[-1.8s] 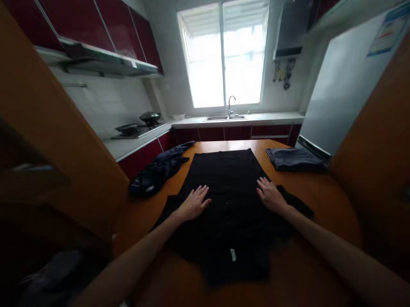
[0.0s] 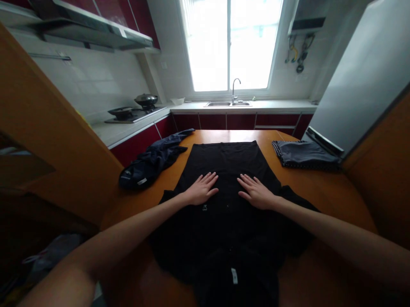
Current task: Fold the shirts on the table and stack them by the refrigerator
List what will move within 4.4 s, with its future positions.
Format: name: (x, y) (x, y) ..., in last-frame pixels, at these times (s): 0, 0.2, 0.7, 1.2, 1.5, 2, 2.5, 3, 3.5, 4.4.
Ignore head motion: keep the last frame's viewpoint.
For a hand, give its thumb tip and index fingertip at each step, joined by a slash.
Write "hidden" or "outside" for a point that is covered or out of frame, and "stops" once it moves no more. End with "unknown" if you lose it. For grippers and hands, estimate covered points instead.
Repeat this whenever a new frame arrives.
left hand: (217, 189)/(218, 177) (214, 168)/(212, 160) (214, 147)/(210, 143) (211, 147)/(210, 144) (226, 151)/(226, 146) (221, 154)/(221, 150) (201, 167)/(198, 160) (204, 197)/(202, 184) (172, 195)/(168, 190) (179, 188)/(184, 185)
right hand: (239, 192)/(237, 179) (242, 171)/(243, 163) (245, 147)/(248, 143) (243, 144)/(245, 141) (226, 151)/(225, 146) (234, 152)/(234, 146) (249, 164)/(249, 158) (243, 196)/(242, 183) (242, 197)/(235, 195) (239, 207)/(232, 204)

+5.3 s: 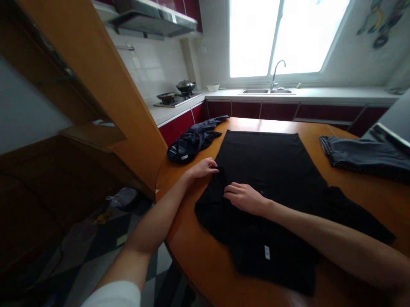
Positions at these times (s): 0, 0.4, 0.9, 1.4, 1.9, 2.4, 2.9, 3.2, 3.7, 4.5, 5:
left hand: (222, 172)/(217, 170) (221, 168)/(219, 168) (220, 163)/(221, 163) (217, 168)/(216, 168) (218, 166)/(215, 168) (215, 162)/(213, 165) (226, 167)/(232, 166) (231, 175)/(229, 163) (221, 165)/(222, 164) (227, 190)/(215, 190) (224, 185)/(217, 188)
right hand: (230, 197)/(223, 198) (241, 185)/(232, 183) (246, 186)/(238, 191) (232, 199)/(223, 192) (235, 199)/(223, 198) (231, 198)/(226, 198) (233, 187)/(228, 178) stops

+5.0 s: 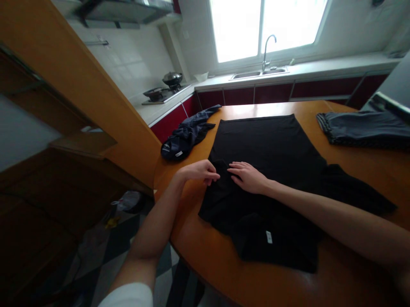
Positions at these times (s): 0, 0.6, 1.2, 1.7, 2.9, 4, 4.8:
left hand: (221, 177)/(214, 181) (218, 163)/(215, 163) (218, 155)/(217, 154) (233, 163)/(231, 153) (228, 169)/(227, 155) (231, 163)/(224, 153) (229, 160)/(223, 151)
right hand: (232, 177)/(226, 172) (232, 177)/(227, 171) (231, 177)/(229, 171) (236, 178)/(230, 178) (238, 175)/(234, 178) stops

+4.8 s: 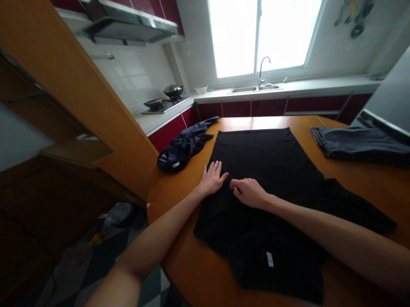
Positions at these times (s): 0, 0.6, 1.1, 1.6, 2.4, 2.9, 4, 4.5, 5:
black polo shirt: (261, 197) (261, 198) (261, 199) (261, 199) (261, 200) (260, 201) (263, 195) (257, 190) (254, 189)
left hand: (228, 172)/(222, 162) (222, 168)/(217, 159) (225, 180)/(224, 181) (224, 177)/(228, 168) (218, 166)/(217, 158) (229, 179)/(227, 168) (232, 202)/(226, 210) (240, 183)/(241, 173) unknown
right hand: (236, 189)/(233, 191) (236, 189)/(232, 191) (236, 189)/(232, 191) (236, 189)/(232, 191) (236, 190)/(231, 192) (235, 190)/(232, 192) (236, 190)/(232, 192) (298, 165)/(295, 164) (339, 199)/(343, 188)

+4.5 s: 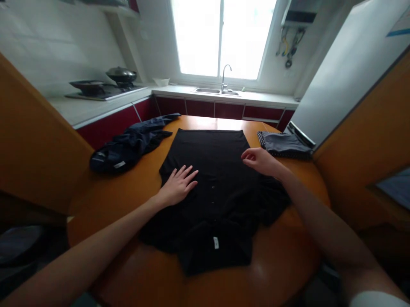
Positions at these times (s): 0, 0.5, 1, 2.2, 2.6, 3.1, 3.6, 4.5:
right hand: (243, 162)/(241, 161) (271, 187)/(273, 178) (269, 187)/(271, 180) (254, 167)/(252, 164) (252, 169)/(250, 168) (261, 164)/(262, 164) (273, 215)/(274, 211) (279, 194)/(275, 197)

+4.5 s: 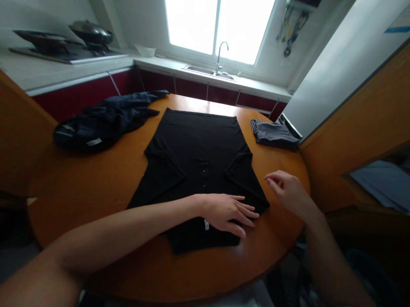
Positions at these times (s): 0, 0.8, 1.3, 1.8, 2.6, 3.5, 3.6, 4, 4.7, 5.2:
left hand: (243, 242)/(258, 236) (226, 177)/(236, 175) (227, 177)/(231, 178) (229, 169)/(235, 169) (229, 182)/(238, 172) (226, 157)/(231, 152) (218, 147)/(224, 143) (151, 160)/(147, 162) (164, 167)/(163, 155) (168, 164)/(166, 151)
right hand: (267, 180)/(264, 182) (241, 149)/(245, 156) (243, 150)/(250, 158) (255, 143)/(248, 142) (245, 157)/(241, 146) (234, 145)/(235, 138) (226, 152)/(227, 143) (224, 160)/(224, 153) (225, 160)/(225, 153) (266, 139)/(265, 134)

